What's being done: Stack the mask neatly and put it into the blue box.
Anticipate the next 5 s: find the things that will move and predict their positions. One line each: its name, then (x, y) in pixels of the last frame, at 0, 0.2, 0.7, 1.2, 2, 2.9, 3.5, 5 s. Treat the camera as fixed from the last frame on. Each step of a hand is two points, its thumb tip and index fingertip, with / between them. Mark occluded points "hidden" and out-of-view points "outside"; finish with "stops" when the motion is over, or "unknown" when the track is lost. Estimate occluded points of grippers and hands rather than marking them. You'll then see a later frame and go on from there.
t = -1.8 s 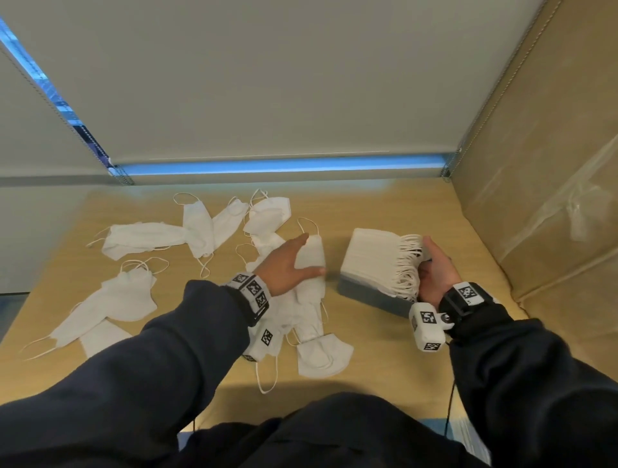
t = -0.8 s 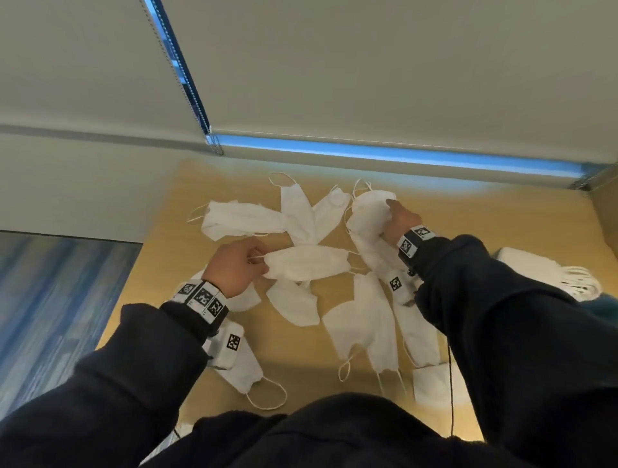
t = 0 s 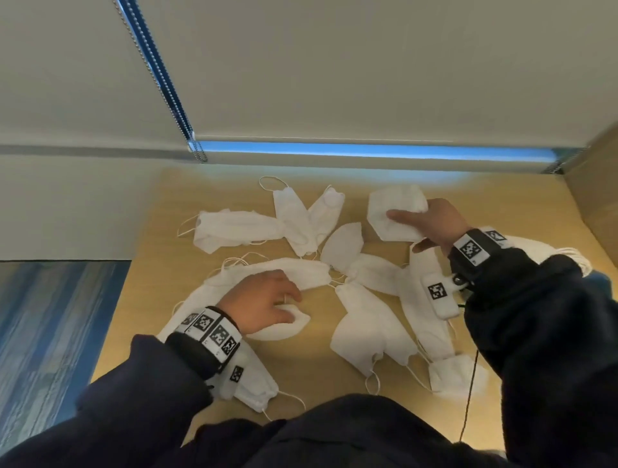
white folded respirator mask: (397, 212) (441, 225) (509, 325) (502, 334) (470, 334) (548, 289) (542, 292) hidden
long white mask: (425, 304) (425, 304) (431, 298) (425, 247) (395, 256) stops
left hand: (294, 314)/(300, 300) (333, 299)/(332, 287) (410, 306)/(428, 290) (406, 266)/(421, 243) (431, 307)/(434, 304) (521, 271)/(530, 267) (516, 268)/(522, 266) (487, 268)/(498, 271)
right hand: (389, 212)/(401, 217) (441, 223)/(444, 213) (515, 325)/(520, 310) (507, 341)/(524, 313) (535, 306)/(526, 302) (542, 314)/(543, 286) (559, 316)/(561, 302) (577, 274)/(554, 285)

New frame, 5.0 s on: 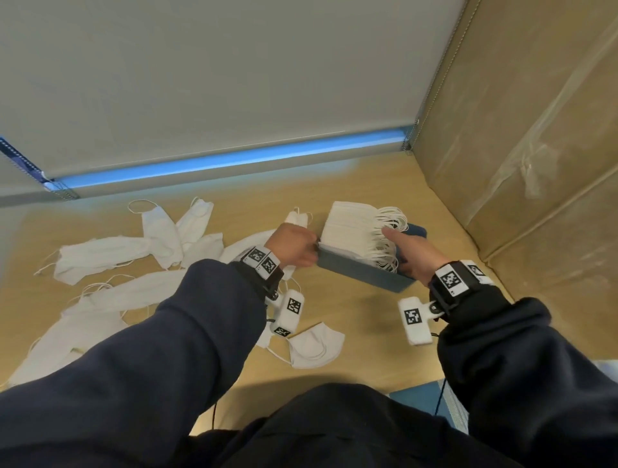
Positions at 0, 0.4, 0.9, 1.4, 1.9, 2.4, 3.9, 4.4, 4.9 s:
blue box of masks: (369, 251) (370, 250) (370, 253) (356, 252) stops
long white mask: (61, 388) (61, 388) (61, 388) (61, 388) (54, 400) (84, 346) (77, 371) (74, 367) (120, 392)
left hand: (315, 240)/(320, 241) (329, 242)/(324, 250) (320, 240)/(320, 254) (125, 315)/(129, 308) (79, 384)/(98, 348) (128, 344)/(115, 336) (118, 360)/(114, 324) (3, 358)/(1, 376) (65, 382)/(65, 395)
right hand: (377, 228)/(379, 242) (376, 230)/(369, 243) (382, 226)/(373, 242) (264, 267)/(260, 263) (240, 310)/(235, 284) (237, 276)/(253, 265) (156, 352)/(162, 352) (232, 307)/(237, 309) (225, 347)/(229, 344)

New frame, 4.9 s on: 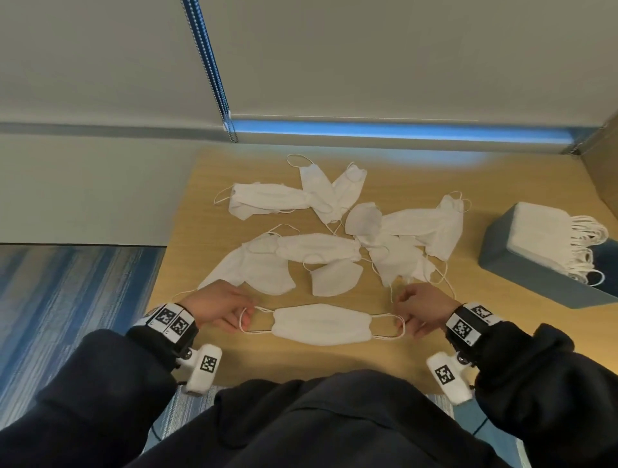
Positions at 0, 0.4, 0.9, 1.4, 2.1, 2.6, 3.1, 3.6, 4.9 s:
long white mask: (318, 247) (309, 248) (326, 211) (332, 244) (310, 267) (299, 264) (319, 305) (322, 321) (322, 308)
long white mask: (225, 269) (230, 267) (191, 221) (318, 234) (308, 265) (299, 262) (319, 303) (322, 321) (322, 308)
left hand: (254, 302)/(252, 314) (236, 284)/(225, 255) (187, 233)/(185, 231) (299, 227)/(298, 224) (288, 267)/(285, 258) (234, 254)/(221, 271) (230, 277)/(216, 281) (244, 307)/(248, 299) (283, 240)/(282, 240)
right hand: (395, 310)/(397, 308) (329, 240)/(329, 225) (340, 215)/(344, 214) (366, 244)/(354, 238) (362, 265)/(359, 256) (402, 241)/(406, 238) (414, 317)/(407, 307) (406, 322)/(401, 315) (368, 252)/(366, 241)

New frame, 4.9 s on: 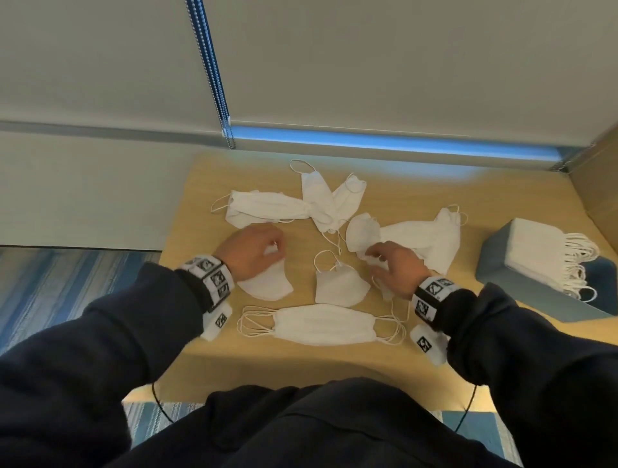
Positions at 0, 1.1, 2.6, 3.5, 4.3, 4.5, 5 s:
long white mask: (270, 206) (245, 208) (288, 220) (265, 228) (289, 247) (318, 249) (323, 321)
long white mask: (411, 234) (422, 214) (330, 211) (271, 232) (298, 251) (317, 251) (323, 322)
left hand: (285, 252)/(283, 251) (239, 223)/(236, 218) (292, 225)/(287, 211) (276, 232)/(271, 217) (214, 229)/(216, 230) (194, 217)/(194, 225) (241, 310)/(239, 308)
right hand: (370, 265)/(367, 254) (428, 211)/(438, 211) (344, 238)/(339, 223) (334, 232)/(351, 241) (395, 250)/(407, 255) (407, 257)/(427, 256) (414, 321)/(407, 315)

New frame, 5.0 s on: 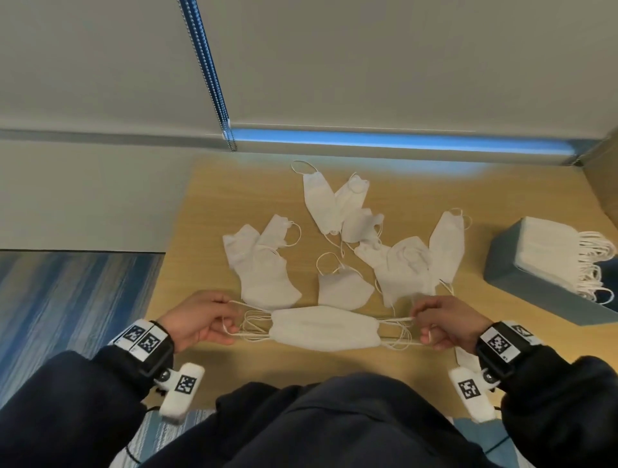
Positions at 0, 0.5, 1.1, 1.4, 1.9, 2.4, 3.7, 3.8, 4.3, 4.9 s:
long white mask: (322, 203) (322, 203) (322, 203) (322, 203) (322, 203) (322, 203) (265, 230) (260, 229) (308, 245) (320, 281)
long white mask: (373, 256) (373, 256) (373, 256) (373, 256) (373, 256) (391, 252) (351, 245) (339, 245) (326, 238) (316, 277)
white folded mask: (267, 280) (267, 280) (267, 280) (258, 274) (319, 261) (314, 271) stops
white folded mask: (406, 270) (406, 270) (406, 270) (402, 265) (438, 206) (409, 218) stops
left hand: (242, 316)/(240, 314) (270, 315)/(264, 291) (308, 334)/(304, 306) (260, 272)/(258, 246) (306, 245)/(305, 238) (247, 254)/(239, 229) (278, 247)/(282, 237) (273, 242)/(280, 234) (323, 272)/(320, 262) (251, 216)/(261, 217)
right hand: (419, 325)/(412, 319) (378, 317)/(379, 298) (346, 342)/(348, 298) (394, 280)/(397, 264) (447, 202)/(448, 200) (397, 273)/(409, 253) (353, 255)/(348, 253) (348, 251)/(343, 250) (351, 240)/(340, 239) (342, 294)/(336, 282)

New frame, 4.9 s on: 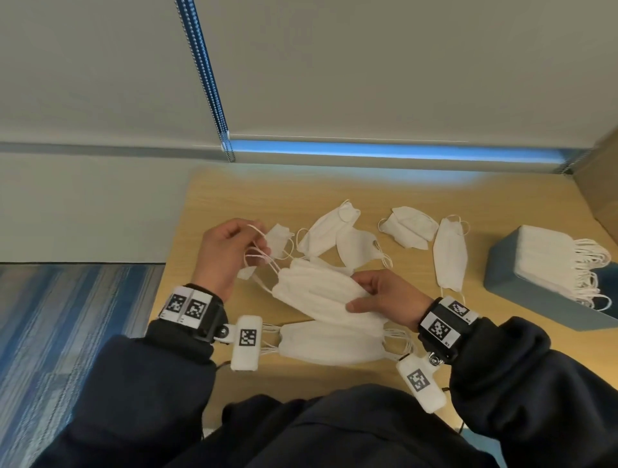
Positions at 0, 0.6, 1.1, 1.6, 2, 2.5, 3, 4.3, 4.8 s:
long white mask: (450, 255) (450, 255) (450, 255) (450, 255) (450, 255) (450, 255) (450, 255) (440, 264) (367, 244)
long white mask: (326, 294) (340, 304) (359, 303) (323, 288) (324, 309) (332, 345) (332, 345) (333, 339) (333, 339)
long white mask: (328, 230) (328, 230) (328, 230) (328, 230) (328, 230) (328, 230) (328, 230) (333, 220) (306, 241)
long white mask: (326, 292) (341, 306) (360, 307) (323, 293) (325, 314) (333, 348) (333, 347) (333, 339) (333, 339)
left hand: (255, 229)/(265, 230) (272, 293)/(278, 293) (295, 301)/(298, 300) (205, 270)/(200, 267) (226, 303)/(222, 285) (255, 341)/(248, 329) (289, 354)/(306, 326) (326, 240)/(308, 203) (310, 256)/(309, 245)
right hand: (347, 307)/(341, 294) (366, 303)/(365, 300) (386, 302)/(391, 298) (410, 282)/(414, 290) (409, 277)/(410, 286) (400, 338)/(399, 327) (362, 371)/(358, 321) (421, 292)/(443, 272) (377, 265)/(372, 257)

